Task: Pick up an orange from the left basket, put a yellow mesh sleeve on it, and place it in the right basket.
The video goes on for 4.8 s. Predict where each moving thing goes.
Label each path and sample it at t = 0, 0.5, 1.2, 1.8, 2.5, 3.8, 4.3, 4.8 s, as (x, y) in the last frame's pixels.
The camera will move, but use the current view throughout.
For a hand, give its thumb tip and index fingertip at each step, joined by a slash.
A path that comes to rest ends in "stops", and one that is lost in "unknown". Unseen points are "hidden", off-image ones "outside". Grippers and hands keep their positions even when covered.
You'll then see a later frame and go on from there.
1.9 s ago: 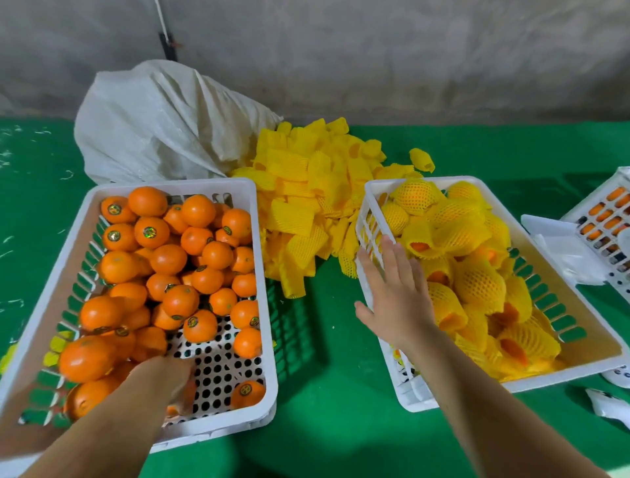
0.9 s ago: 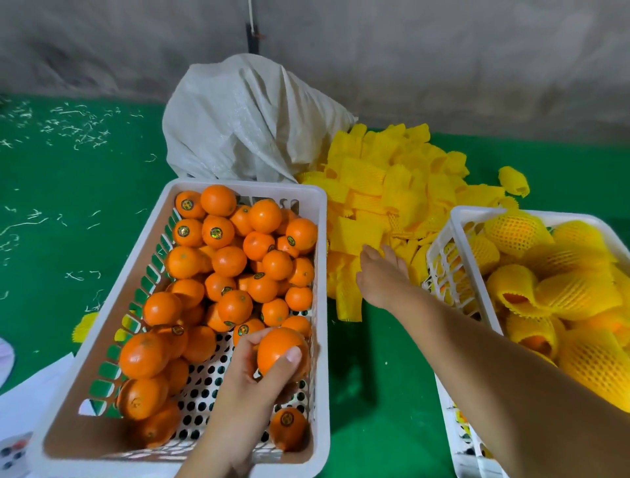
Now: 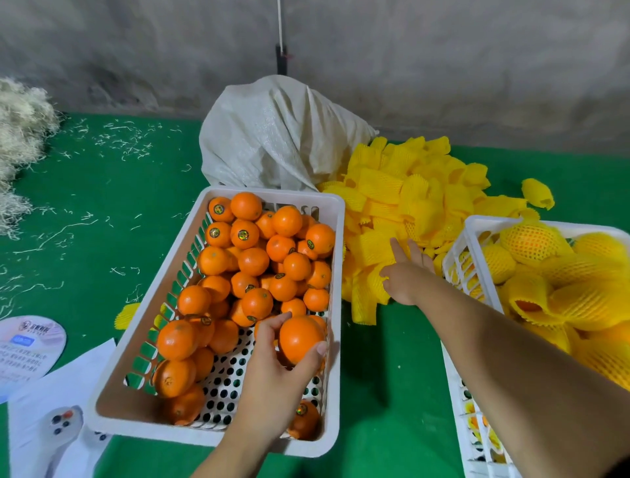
orange: (301, 339) (304, 340) (300, 338) (310, 329) (336, 341) (321, 321) (325, 320) (327, 321)
yellow mesh sleeve: hidden hidden (382, 256) (354, 307) (373, 317) (337, 306) (328, 314) (325, 324)
left hand: (325, 344)/(291, 309) (329, 346)/(294, 308) (324, 345)/(292, 309) (328, 345)/(297, 311) (334, 368)/(339, 329) (325, 351)/(306, 321) (319, 359)/(302, 304) (328, 352)/(302, 309)
right hand: (387, 281)/(381, 273) (371, 282)/(373, 261) (371, 252)/(375, 248) (337, 330)/(345, 291) (371, 337)/(374, 329) (342, 358)/(334, 342) (337, 366)/(335, 337) (335, 370)/(359, 332)

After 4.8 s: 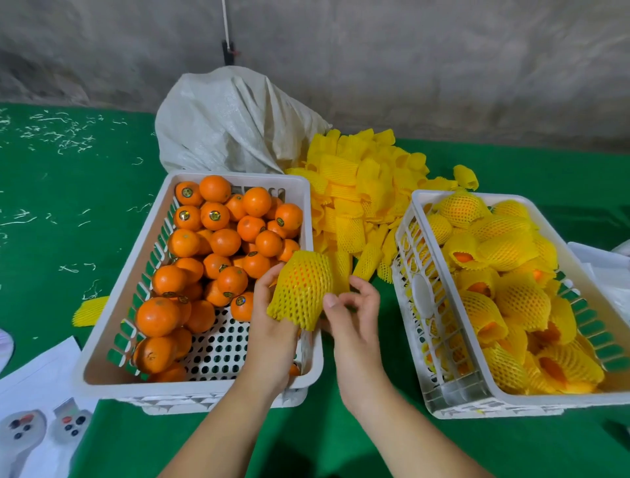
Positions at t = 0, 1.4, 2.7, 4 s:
orange: (303, 286) (470, 272) stops
yellow mesh sleeve: (301, 289) (473, 271) stops
orange with sticker: (297, 272) (297, 272) (293, 298) (277, 299)
yellow mesh sleeve: hidden (370, 260) (327, 283) (308, 266)
left hand: (311, 297)/(285, 265) (290, 308)/(278, 277) (315, 297)/(296, 273) (300, 297)/(288, 273)
right hand: (322, 298)/(337, 276) (410, 271)/(409, 247) (327, 280)/(339, 264) (295, 298)/(293, 291)

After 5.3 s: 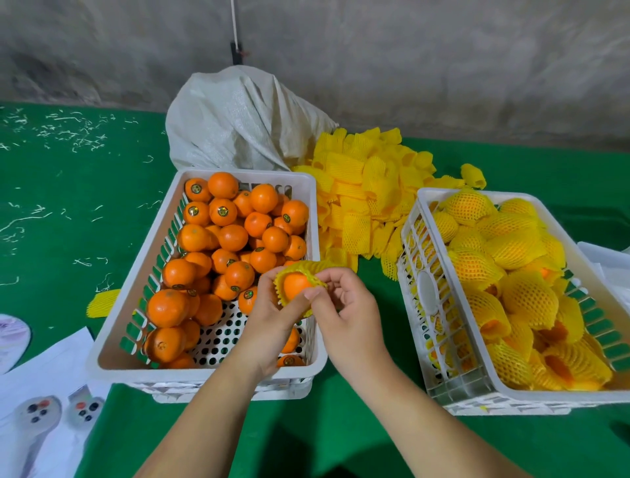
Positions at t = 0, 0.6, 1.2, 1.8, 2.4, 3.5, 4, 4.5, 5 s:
orange with sticker: (298, 287) (318, 294) (456, 208) (456, 220) (455, 230) stops
yellow mesh sleeve: (307, 276) (318, 296) (457, 205) (441, 212) (454, 228) stops
orange with sticker: (291, 362) (291, 362) (291, 362) (291, 362) (291, 362) (299, 295) (308, 318) (289, 299) (304, 291)
yellow mesh sleeve: hidden hidden (337, 266) (337, 266) (337, 266) (322, 272) (318, 276) (313, 269) (303, 261)
left hand: (315, 291)/(297, 271) (324, 307)/(288, 254) (332, 317)/(338, 285) (322, 306)/(327, 290) (290, 370)/(299, 338) (316, 291)/(299, 272) (310, 313)/(325, 296) (307, 299)/(282, 270) (310, 301)/(302, 268)
right hand: (312, 287)/(311, 279) (293, 293)/(311, 264) (427, 225)/(462, 192) (429, 236)/(442, 221) (353, 321)/(335, 298) (320, 284)/(324, 274) (313, 279)/(317, 274) (316, 298)/(315, 287) (327, 285)/(318, 271)

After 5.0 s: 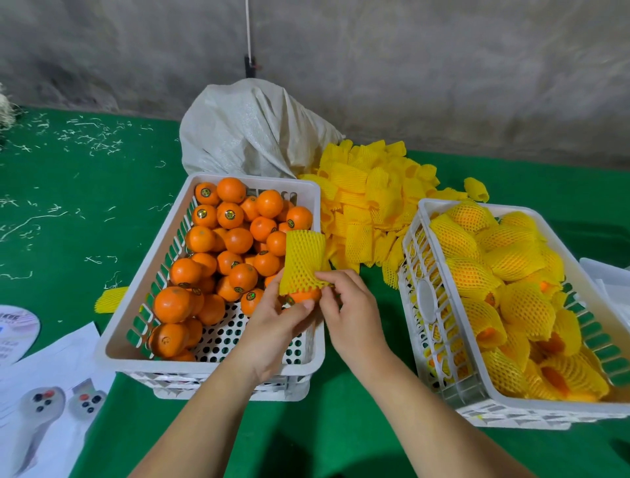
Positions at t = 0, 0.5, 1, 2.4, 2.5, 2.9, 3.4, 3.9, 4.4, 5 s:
orange with sticker: (304, 290) (296, 292) (295, 291) hidden hidden (552, 356) stops
yellow mesh sleeve: (304, 262) (311, 280) (301, 282) hidden hidden (553, 358) stops
orange with sticker: (252, 302) (252, 302) (252, 302) (252, 302) (252, 302) (267, 320) (269, 324) (268, 330) (275, 289) (307, 300)
yellow mesh sleeve: hidden hidden hidden hidden hidden (347, 266) (347, 266) (348, 259) (345, 278) (331, 275)
left hand: (310, 301)/(304, 270) (308, 296)/(295, 274) (302, 298)/(287, 277) unknown
right hand: (327, 287)/(319, 273) (324, 308)/(319, 296) (307, 318)/(304, 308) (504, 340)/(537, 331) (505, 337)/(551, 321) (400, 315)/(406, 280) (366, 284)/(365, 273) (360, 255)/(363, 248) (366, 282)/(361, 276) (334, 286)/(331, 281)

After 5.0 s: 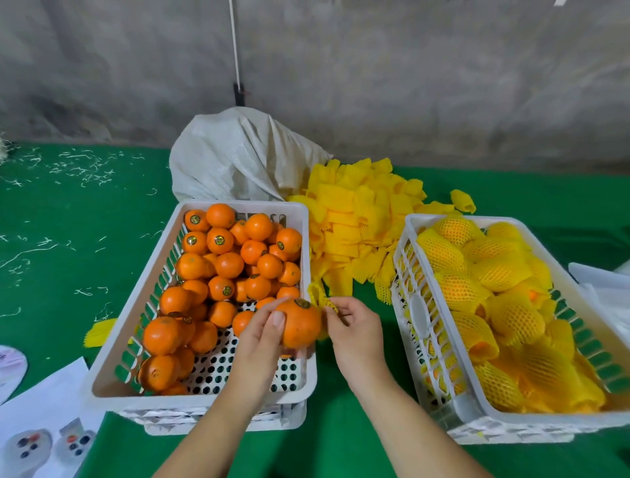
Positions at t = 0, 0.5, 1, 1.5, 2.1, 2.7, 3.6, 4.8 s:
orange with sticker: (297, 323) (302, 334) (276, 316) (278, 310) (287, 315) (277, 308) hidden (606, 369)
yellow mesh sleeve: (320, 298) (305, 300) (287, 296) (293, 288) (290, 299) (277, 309) (514, 332) (603, 367)
left hand: (283, 309)/(295, 302) (302, 326)/(310, 312) (276, 303)/(259, 288) (294, 314)/(270, 292) (292, 320)/(286, 295) (299, 330)/(258, 281) (323, 342)/(312, 300) (281, 293)/(268, 272)
right hand: (323, 308)/(320, 304) (313, 319)/(309, 299) (303, 319)/(300, 309) (312, 306)/(311, 294) (307, 308)/(303, 297) (293, 299)/(299, 281) (490, 334)/(506, 337) (425, 289)/(447, 258)

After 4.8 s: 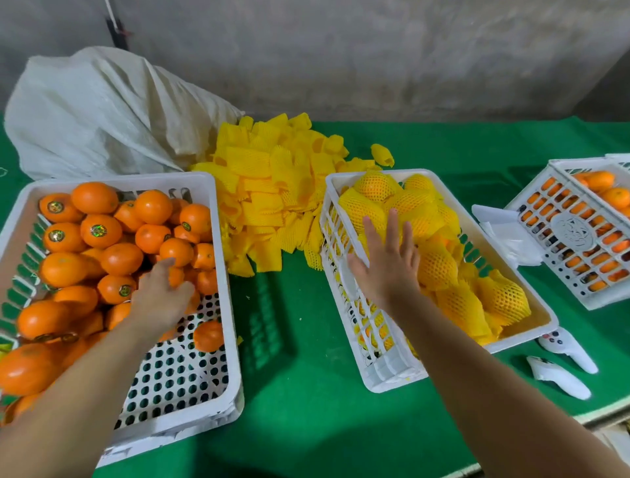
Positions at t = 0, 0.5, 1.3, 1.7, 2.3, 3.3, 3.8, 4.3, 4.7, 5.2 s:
orange: (167, 330) (162, 335) (145, 278) (184, 336) (179, 342) (164, 320) (171, 319) (202, 316) (234, 314) (244, 340)
yellow mesh sleeve: hidden (291, 232) (272, 243) (226, 285) (197, 282) (178, 306) (179, 310) (206, 317) (235, 312) (245, 337)
left hand: (193, 282)/(175, 259) (167, 341)/(165, 324) (173, 281)/(144, 263) (205, 329)/(179, 293) (182, 330)/(202, 308) (179, 328)/(133, 318) (196, 323)/(157, 307) (209, 340)/(159, 285) (245, 346)/(211, 287) (266, 358)/(241, 302)
right hand: (349, 253)/(368, 218) (308, 267)/(302, 247) (281, 239)/(282, 225) (217, 305)/(221, 295) (216, 296)/(208, 291) (188, 350)/(189, 342) (201, 346)/(200, 336) (164, 326)/(200, 282) (214, 298)/(229, 276) (232, 292)/(244, 306)

